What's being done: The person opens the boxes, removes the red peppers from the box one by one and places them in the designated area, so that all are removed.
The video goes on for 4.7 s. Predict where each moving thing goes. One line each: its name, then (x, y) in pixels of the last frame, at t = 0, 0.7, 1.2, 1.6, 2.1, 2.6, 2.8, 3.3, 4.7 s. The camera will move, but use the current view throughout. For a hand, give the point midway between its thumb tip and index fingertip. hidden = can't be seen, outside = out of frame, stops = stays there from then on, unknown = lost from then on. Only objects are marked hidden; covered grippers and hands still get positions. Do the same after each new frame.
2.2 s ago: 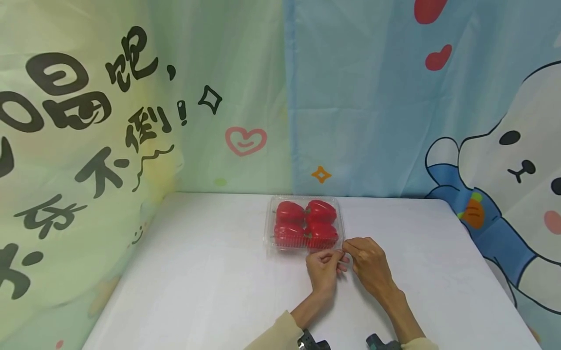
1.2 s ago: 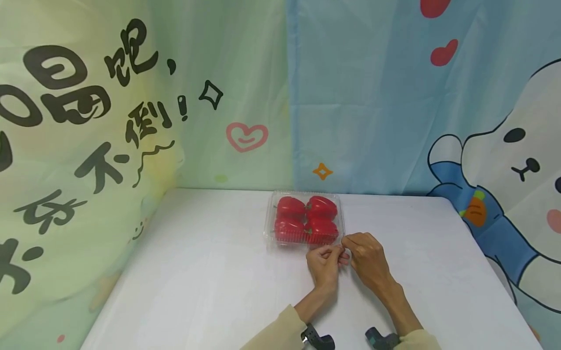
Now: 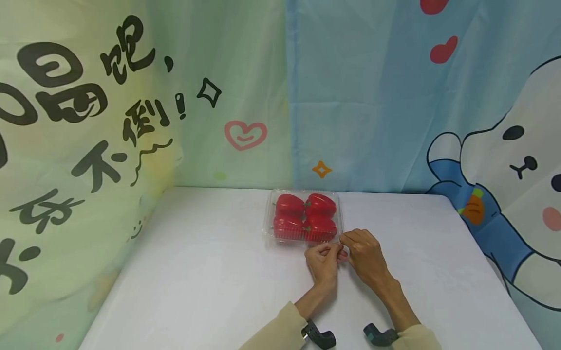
clear plastic clamshell box: (304, 219) (304, 217) (303, 216) (303, 215) (303, 215) (303, 215) (303, 214) (303, 217) (306, 248)
left hand: (347, 243) (346, 243) (345, 243) (349, 255) (292, 234) (268, 232) (269, 234) (270, 242) (268, 278)
right hand: (352, 236) (349, 187) (351, 169) (352, 160) (352, 158) (354, 158) (353, 158) (351, 158) (344, 186)

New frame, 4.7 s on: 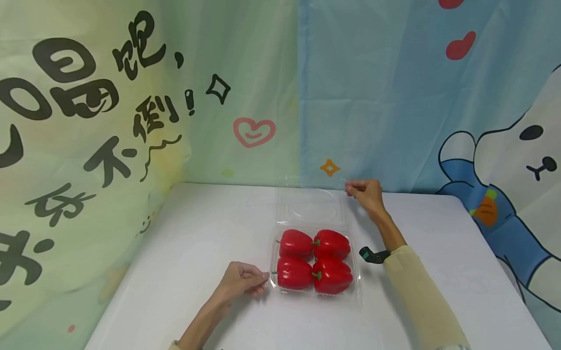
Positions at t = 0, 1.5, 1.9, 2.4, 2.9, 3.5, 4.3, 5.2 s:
left hand: (275, 276) (269, 252) (273, 230) (282, 227) stops
right hand: (352, 185) (352, 197) (360, 195) (363, 203) (363, 218) (349, 253) (339, 268) (337, 271)

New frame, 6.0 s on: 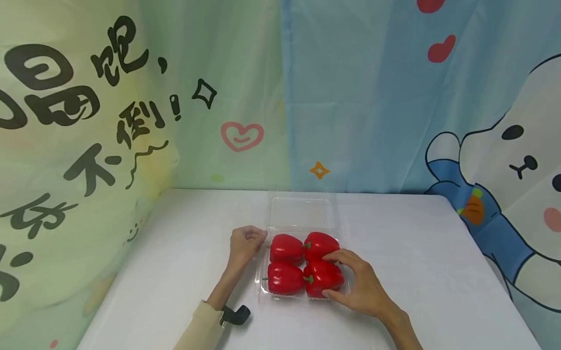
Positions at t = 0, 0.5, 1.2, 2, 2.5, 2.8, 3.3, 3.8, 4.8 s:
red bell pepper: (323, 278) (324, 277) (326, 277) (329, 274) (332, 271) (332, 270) (335, 267) (342, 260) (349, 254)
right hand: (328, 272) (328, 270) (330, 268) (332, 264) (335, 262) (336, 262) (337, 259) (345, 253) (353, 248)

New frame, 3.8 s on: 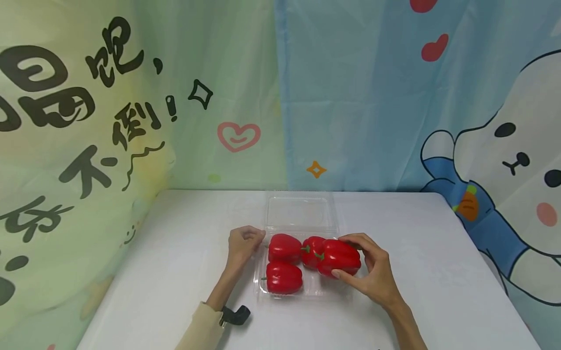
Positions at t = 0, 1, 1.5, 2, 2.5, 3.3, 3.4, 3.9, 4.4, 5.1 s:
red bell pepper: (339, 259) (346, 252) (348, 250) (350, 249) (351, 244) (354, 240) (355, 240) (356, 238) (359, 235) (361, 234)
right hand: (343, 251) (351, 246) (353, 244) (354, 243) (356, 239) (359, 235) (359, 235) (361, 232) (363, 230) (367, 229)

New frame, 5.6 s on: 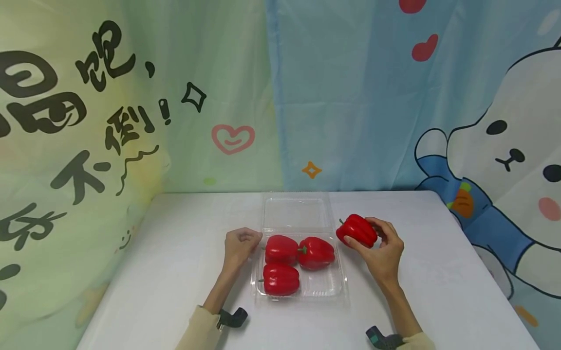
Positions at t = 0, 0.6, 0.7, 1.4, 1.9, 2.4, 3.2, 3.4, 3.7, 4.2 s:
red bell pepper: (357, 231) (357, 230) (359, 230) (361, 224) (361, 221) (363, 219) (361, 216) stops
right hand: (363, 226) (365, 224) (365, 223) (369, 216) (370, 213) (372, 211) (370, 208) stops

